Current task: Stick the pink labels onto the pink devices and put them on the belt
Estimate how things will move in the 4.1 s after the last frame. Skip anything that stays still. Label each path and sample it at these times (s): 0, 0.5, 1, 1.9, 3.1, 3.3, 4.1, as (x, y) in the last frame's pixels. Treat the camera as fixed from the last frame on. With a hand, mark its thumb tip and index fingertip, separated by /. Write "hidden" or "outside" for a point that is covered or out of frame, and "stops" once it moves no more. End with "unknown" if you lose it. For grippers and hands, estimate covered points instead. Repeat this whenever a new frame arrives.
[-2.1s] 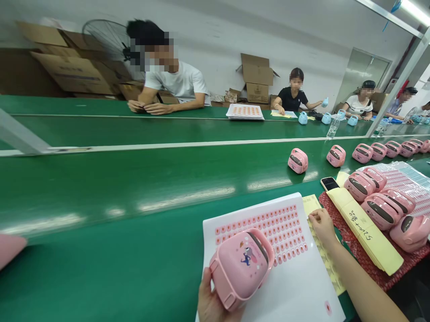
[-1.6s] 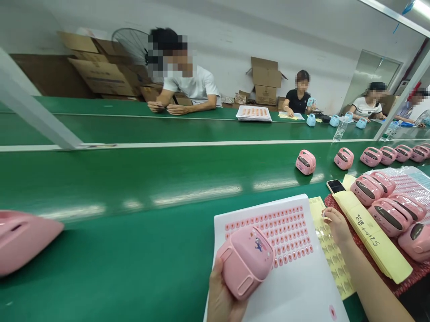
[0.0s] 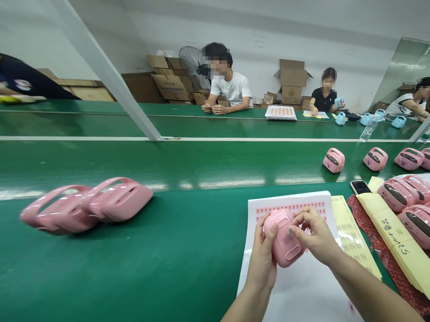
pink device with handle: (284, 237) (283, 236) (279, 235) (223, 238) (342, 184) stops
left hand: (274, 221)/(271, 214) (274, 219)/(272, 212) (263, 230)/(262, 213) (188, 250)/(220, 217) (267, 212)/(268, 219) (277, 234)/(273, 232) (251, 233)/(246, 241)
right hand: (291, 228)/(291, 231) (293, 231)/(288, 232) (357, 225)/(353, 213) (285, 210)/(286, 191) (325, 192)/(326, 177) (275, 240)/(275, 197) (273, 251)/(271, 207)

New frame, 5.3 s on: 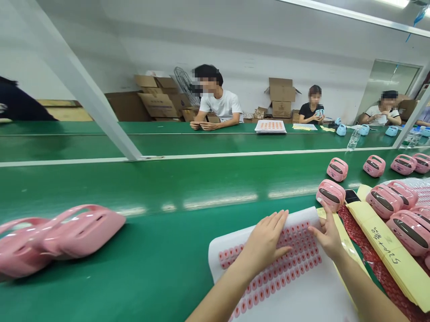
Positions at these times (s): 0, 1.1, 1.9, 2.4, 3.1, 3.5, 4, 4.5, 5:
white sheet of pink labels: (282, 279) (285, 285) (286, 290) (284, 290) (285, 287) (283, 287) (284, 287) (288, 281) (280, 281)
left hand: (286, 250)/(290, 214) (271, 241)/(277, 220) (262, 247)/(267, 232) (254, 247)/(253, 246) (247, 235)/(242, 240) (251, 236)/(246, 242) (252, 240)/(254, 233) (250, 235)/(250, 236) (242, 233)/(244, 229)
right hand: (309, 225)/(320, 200) (307, 226)/(297, 207) (294, 230)/(286, 211) (296, 231)/(288, 213) (297, 230)/(289, 213) (297, 230)/(289, 213) (296, 231)/(287, 214) (294, 226)/(288, 210) (296, 229)/(294, 210)

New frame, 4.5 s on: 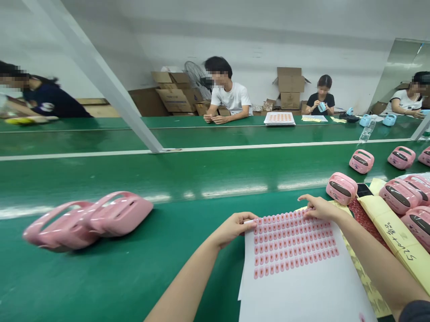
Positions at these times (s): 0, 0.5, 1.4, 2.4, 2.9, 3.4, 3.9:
pink device with handle: (342, 188) (342, 188) (342, 188) (339, 187) (303, 221) (262, 233) (263, 233)
white sheet of pink labels: (299, 268) (290, 266) (294, 253) (293, 267) stops
left hand: (261, 223)/(261, 224) (254, 221)/(256, 217) (290, 232)/(290, 214) (287, 242)/(293, 229) (288, 261)/(288, 217) (239, 235)/(257, 220) (237, 237)/(258, 221)
right hand: (303, 216)/(297, 201) (304, 219)/(303, 201) (284, 227)/(284, 205) (346, 180)/(349, 166) (312, 200)/(319, 183) (324, 208)/(311, 190) (323, 209)/(312, 193)

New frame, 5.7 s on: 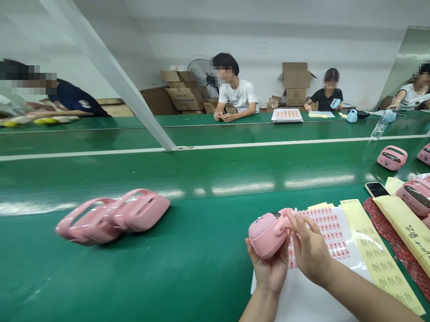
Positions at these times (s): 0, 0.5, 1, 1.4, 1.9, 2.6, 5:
pink device with handle: (270, 234) (270, 235) (296, 236) (309, 244) (310, 246) (312, 251) (210, 239)
left hand: (247, 239)/(272, 220) (248, 245)/(266, 224) (303, 259)/(279, 220) (311, 267)/(300, 228) (311, 266)/(300, 230) (315, 270)/(310, 244) unknown
right hand: (293, 235)/(291, 215) (314, 212)/(313, 193) (325, 206)/(328, 186) (313, 239)/(304, 207) (315, 237)/(308, 211) (312, 231)/(315, 204) unknown

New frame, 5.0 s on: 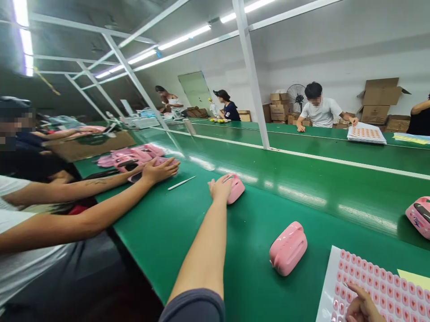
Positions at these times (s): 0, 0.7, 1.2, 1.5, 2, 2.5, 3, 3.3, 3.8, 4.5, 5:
pink device with handle: hidden hidden hidden hidden (375, 274) (377, 275) (373, 276) (410, 306) outside outside (414, 312)

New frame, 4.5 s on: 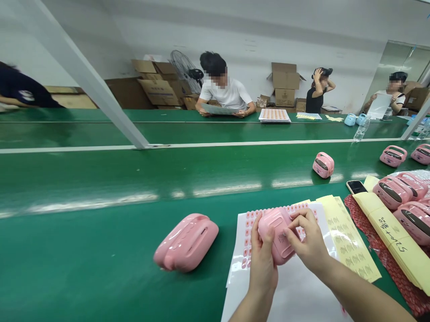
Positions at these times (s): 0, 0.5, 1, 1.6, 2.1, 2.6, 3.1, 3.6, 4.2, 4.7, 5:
pink device with handle: (278, 235) (277, 234) (268, 232) (265, 233) (265, 234) (264, 234) (263, 234) (276, 231) (290, 236) stops
left hand: (269, 222)/(262, 212) (262, 222)/(264, 215) (248, 231)/(255, 215) (245, 235)/(263, 221) (245, 236)/(262, 219) (245, 236)/(261, 219) (245, 236)/(256, 222) (280, 244)/(261, 217) (296, 254)/(280, 224) (294, 254)/(282, 227) (294, 255)/(284, 228)
right hand: (287, 228)/(289, 233) (316, 209)/(312, 206) (308, 204)/(298, 193) (275, 229)/(286, 214) (279, 226)/(287, 217) (285, 232)/(292, 207) (305, 206)/(303, 188) (305, 205)/(301, 191) (291, 230)/(289, 205) (294, 229)/(286, 210) (292, 231)/(290, 208)

